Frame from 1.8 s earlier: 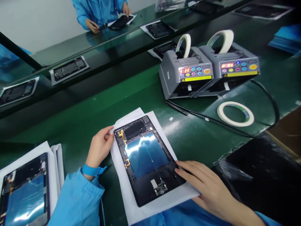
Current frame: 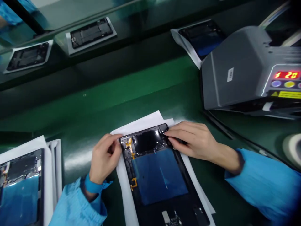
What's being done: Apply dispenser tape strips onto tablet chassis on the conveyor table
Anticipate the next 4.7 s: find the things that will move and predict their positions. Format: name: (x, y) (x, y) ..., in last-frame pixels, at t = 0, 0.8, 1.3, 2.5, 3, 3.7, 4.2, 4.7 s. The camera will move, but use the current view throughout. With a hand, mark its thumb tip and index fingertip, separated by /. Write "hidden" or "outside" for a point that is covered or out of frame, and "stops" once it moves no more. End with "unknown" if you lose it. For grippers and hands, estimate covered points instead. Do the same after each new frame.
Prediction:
small white tape strip: (267, 107) (267, 107) (267, 105) (127, 142) (146, 136) (173, 147) (176, 148) (176, 148)
left hand: (116, 141)/(121, 136) (127, 139)/(128, 136) (126, 141)/(128, 139) (129, 161)/(130, 148) (128, 159)/(130, 148) (165, 145)/(162, 145) (169, 145)/(166, 144) (166, 147)/(166, 145)
right hand: (171, 137)/(165, 136) (220, 131)/(231, 135) (263, 111)/(269, 105) (132, 141)/(129, 139) (152, 136)/(148, 135) (178, 145)/(172, 138) stops

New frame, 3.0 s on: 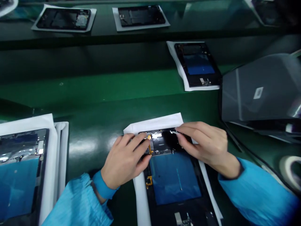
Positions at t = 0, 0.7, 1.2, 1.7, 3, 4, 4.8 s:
small white tape strip: (174, 132) (204, 148) (206, 149) (207, 150) (212, 148) (204, 159) (196, 138)
left hand: (147, 154)/(150, 143) (191, 145)/(184, 145) (196, 146)/(190, 144) (189, 147)/(189, 146) (197, 145)/(192, 146) (187, 143)/(185, 145) (185, 142)/(182, 146)
right hand: (179, 134)/(176, 132) (206, 147)/(196, 140) (206, 148)/(195, 139) (204, 148)/(194, 140) (207, 148)/(195, 138) (200, 155)/(191, 143) (197, 138)/(192, 133)

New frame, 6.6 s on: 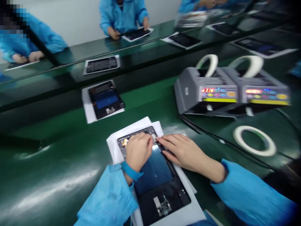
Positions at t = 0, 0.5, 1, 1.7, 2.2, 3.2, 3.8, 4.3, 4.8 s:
black tablet chassis with blue film on white sheet: (106, 99) (106, 99) (106, 99) (106, 99) (106, 99) (106, 99) (106, 99) (72, 105) (100, 129)
small white tape strip: (249, 111) (262, 100) (241, 121) (123, 138) (120, 139) hidden hidden hidden hidden
left hand: (151, 139)/(151, 143) (154, 133)/(150, 134) (149, 138)/(149, 140) (128, 154)/(128, 146) (129, 156)/(128, 147) (130, 160)/(127, 152) (70, 135)/(69, 130) (67, 128)/(67, 130) (98, 157)/(100, 160)
right hand: (166, 150)/(159, 140) (259, 110)/(258, 104) (239, 129)/(240, 127) (131, 139)/(130, 139) (129, 140)/(128, 140) (132, 150)/(127, 147) (156, 152)/(149, 151) (158, 148)/(151, 148) (162, 166)/(149, 150)

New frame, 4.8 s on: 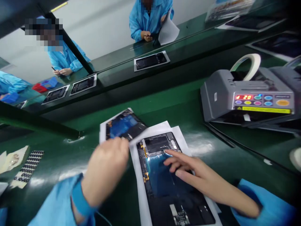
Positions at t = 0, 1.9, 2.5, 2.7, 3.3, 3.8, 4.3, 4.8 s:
black tablet chassis with blue film on white sheet: (124, 127) (173, 170) stops
small white tape strip: (247, 117) (204, 139) (188, 147) (187, 148) (185, 148) (186, 148) (187, 148) (184, 147)
left hand: (122, 148)/(123, 151) (174, 190)/(177, 190) (178, 146)/(178, 148) (179, 145)/(179, 145) (181, 142)/(180, 144) (181, 142)/(181, 146) (178, 145)/(180, 148) (179, 142)/(180, 142)
right hand: (178, 169)/(167, 151) (212, 141)/(209, 142) (191, 143)/(186, 140) (191, 144)/(186, 141) (190, 144)/(183, 141) (191, 143)/(185, 141) (193, 144)/(187, 143) (190, 143)/(185, 141)

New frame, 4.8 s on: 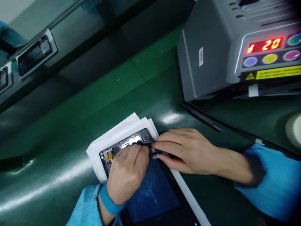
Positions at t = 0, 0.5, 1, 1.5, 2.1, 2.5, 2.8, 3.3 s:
small white tape strip: (156, 156) (155, 157) (153, 158) (155, 162) (149, 158) (148, 146) (148, 146) hidden
left hand: (148, 154)/(149, 151) (147, 153)/(148, 151) (146, 153)/(148, 151) (147, 157)/(149, 155) (144, 155)/(146, 156) stops
right hand: (161, 154)/(154, 150) (159, 154)/(153, 148) (157, 155)/(149, 146) (158, 159)/(151, 150) (154, 157)/(151, 151) (153, 145)/(150, 143) (153, 144)/(150, 144) (152, 146)/(149, 146)

